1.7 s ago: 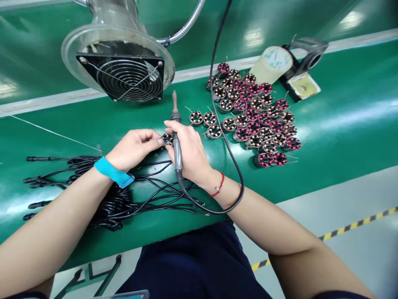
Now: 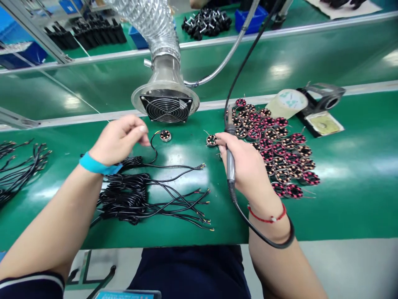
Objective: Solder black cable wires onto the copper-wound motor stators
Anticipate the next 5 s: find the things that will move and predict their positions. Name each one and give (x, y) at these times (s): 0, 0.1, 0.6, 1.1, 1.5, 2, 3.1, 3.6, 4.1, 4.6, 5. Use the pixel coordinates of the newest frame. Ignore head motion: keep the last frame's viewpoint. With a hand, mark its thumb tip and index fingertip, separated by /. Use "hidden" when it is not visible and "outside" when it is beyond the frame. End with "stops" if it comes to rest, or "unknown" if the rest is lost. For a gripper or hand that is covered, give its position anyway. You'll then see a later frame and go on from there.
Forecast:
soldering iron: (231, 158) (228, 159) (217, 149) (215, 151) (211, 157) (210, 155) (212, 157) (206, 157) (213, 153) (207, 153) (214, 154)
copper-wound stator: (211, 140) (212, 140) (210, 140) (195, 152) (194, 155) (191, 155) (192, 155) (193, 156) (194, 158) stops
thin silver solder wire: (68, 90) (82, 99) (102, 120) (99, 113) (103, 106) (104, 116) (113, 123) (114, 126) (115, 124) (111, 120) (111, 127)
left hand: (148, 133)/(146, 138) (166, 147)/(162, 152) (187, 154)/(183, 160) (189, 158)/(194, 142) (190, 160)/(193, 151) (191, 162)/(190, 152) (191, 161)/(190, 153) (189, 161)/(190, 153) (190, 162)/(194, 154) (191, 164)/(196, 154) (187, 155)/(188, 156)
right hand: (221, 149)/(214, 136) (222, 153)/(215, 142) (216, 148)/(209, 142) (208, 156)/(203, 141) (204, 159)/(199, 146) (200, 156)/(196, 142) (204, 157)/(197, 143) (202, 155)/(193, 143) (206, 151)/(199, 137) (200, 151)/(191, 137) (205, 154)/(198, 137)

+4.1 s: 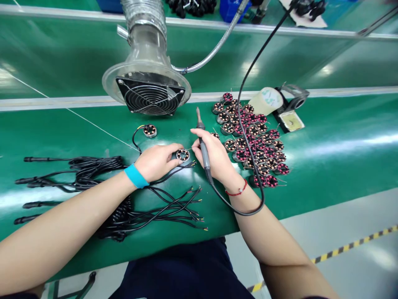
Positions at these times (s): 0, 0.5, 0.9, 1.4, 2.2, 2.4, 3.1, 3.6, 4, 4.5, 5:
soldering iron: (204, 149) (199, 150) (206, 151) (201, 154) (214, 150) (216, 150) (210, 157) (208, 158) (209, 157) (214, 154) (235, 173)
black cable: hidden hidden hidden (159, 167) (163, 166) (170, 155) (179, 160) (178, 163) (177, 167) (169, 160) (169, 164)
thin silver solder wire: (78, 115) (70, 109) (73, 118) (69, 117) (81, 109) (73, 130) (95, 128) (83, 117) (77, 112) (73, 121) (90, 135)
left hand: (179, 160)/(183, 150) (181, 161)/(185, 150) (177, 153)/(177, 153) (171, 152)/(170, 155) (175, 163)/(170, 165) (174, 156)/(169, 157) (182, 150)/(178, 165) (183, 150)/(177, 168) (188, 156)/(182, 170) (179, 154)/(174, 157) (173, 157)/(170, 161)
right hand: (197, 147)/(190, 132) (191, 148)/(182, 133) (195, 151)/(189, 132) (185, 162)/(186, 135) (202, 147)/(201, 128) (201, 147)/(204, 127) (191, 157)/(193, 136) (188, 158)/(194, 134) (189, 157)/(194, 136) (201, 148)/(199, 128) (207, 164)/(209, 159)

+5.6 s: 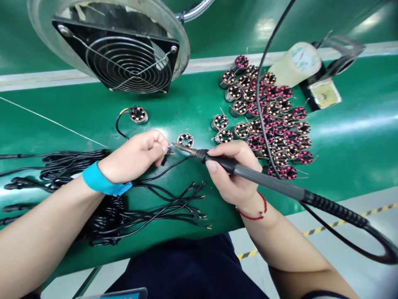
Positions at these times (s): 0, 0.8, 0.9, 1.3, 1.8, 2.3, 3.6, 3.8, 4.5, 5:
soldering iron: (246, 173) (245, 169) (241, 168) (216, 168) (193, 162) (201, 157) (274, 179) (272, 179) (265, 177) (221, 173)
copper-wound stator: (185, 141) (185, 141) (185, 141) (184, 142) (176, 148) (183, 143) (175, 152) stops
black cable: (164, 159) (164, 158) (164, 158) (165, 156) (167, 156) (166, 155) (165, 148) stops
thin silver solder wire: (56, 123) (55, 125) (55, 125) (51, 125) (47, 130) (49, 102) (73, 124) (77, 124) (79, 126) (75, 126)
right hand: (207, 161)/(209, 157) (207, 159)/(211, 149) (205, 158)/(209, 145) (194, 154)/(188, 142) (179, 154)/(171, 136) (180, 153)/(182, 129) (227, 159)/(219, 155) (225, 162)/(214, 163) (221, 159)/(212, 159) (196, 155)/(190, 133)

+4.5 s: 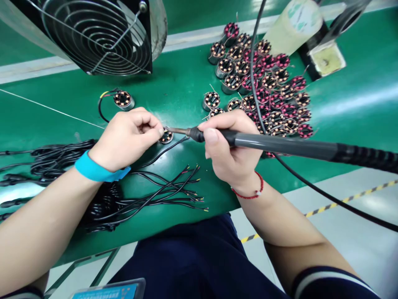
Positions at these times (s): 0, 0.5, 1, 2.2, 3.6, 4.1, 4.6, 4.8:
soldering iron: (255, 141) (212, 148) (189, 142) (194, 138) (229, 140) (238, 138) stops
thin silver solder wire: (53, 109) (49, 108) (36, 111) (27, 100) (41, 110) (48, 111) (50, 114) (51, 113)
left hand: (161, 131)/(160, 136) (161, 129)/(160, 135) (160, 130)/(158, 133) (159, 127)/(154, 130) (156, 123)/(156, 127) stops
right hand: (207, 129)/(199, 133) (184, 132)/(175, 109) (172, 136)/(161, 111) (170, 136)/(167, 102) (195, 125)/(190, 110) (199, 127)/(191, 125) (198, 127)/(191, 122) (198, 125)/(192, 114)

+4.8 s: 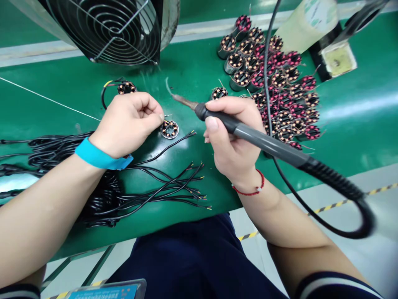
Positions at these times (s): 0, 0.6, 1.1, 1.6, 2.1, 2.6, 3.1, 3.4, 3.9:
soldering iron: (249, 135) (196, 131) (203, 129) (206, 132) (197, 133) (199, 135) (191, 134) (181, 136) (197, 133)
copper-wound stator: (169, 130) (169, 130) (174, 131) (172, 129) (170, 130) (171, 131) (170, 129) (170, 128) (153, 124)
black cable: (162, 118) (160, 119) (161, 124) (162, 122) (160, 123) (162, 124) (162, 124) (163, 126) (141, 118)
thin silver solder wire: (51, 100) (40, 95) (38, 96) (44, 93) (43, 93) (34, 82) (28, 78) (25, 91) outside
left hand: (163, 118)/(161, 121) (161, 118)/(162, 121) (165, 128)/(163, 127) (169, 123)/(167, 127) (163, 123)/(160, 128) (167, 124)/(164, 126) (167, 124)/(164, 126) (169, 124)/(165, 126) (144, 114)/(138, 117)
right hand: (210, 119)/(203, 108) (176, 130)/(173, 97) (183, 122)/(181, 95) (186, 123)/(183, 95) (184, 130)/(177, 100) (181, 127)/(178, 101) (180, 132)/(175, 99) (171, 135)/(168, 102) (183, 133)/(181, 99)

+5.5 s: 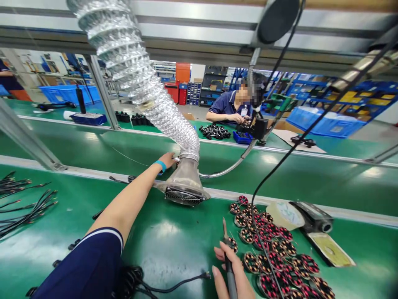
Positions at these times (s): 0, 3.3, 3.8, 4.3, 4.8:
soldering iron: (229, 270) hidden hidden hidden outside
black cable: (127, 179) hidden (90, 150) stops
thin silver solder wire: (129, 158) hidden (134, 123) (67, 149) (116, 181)

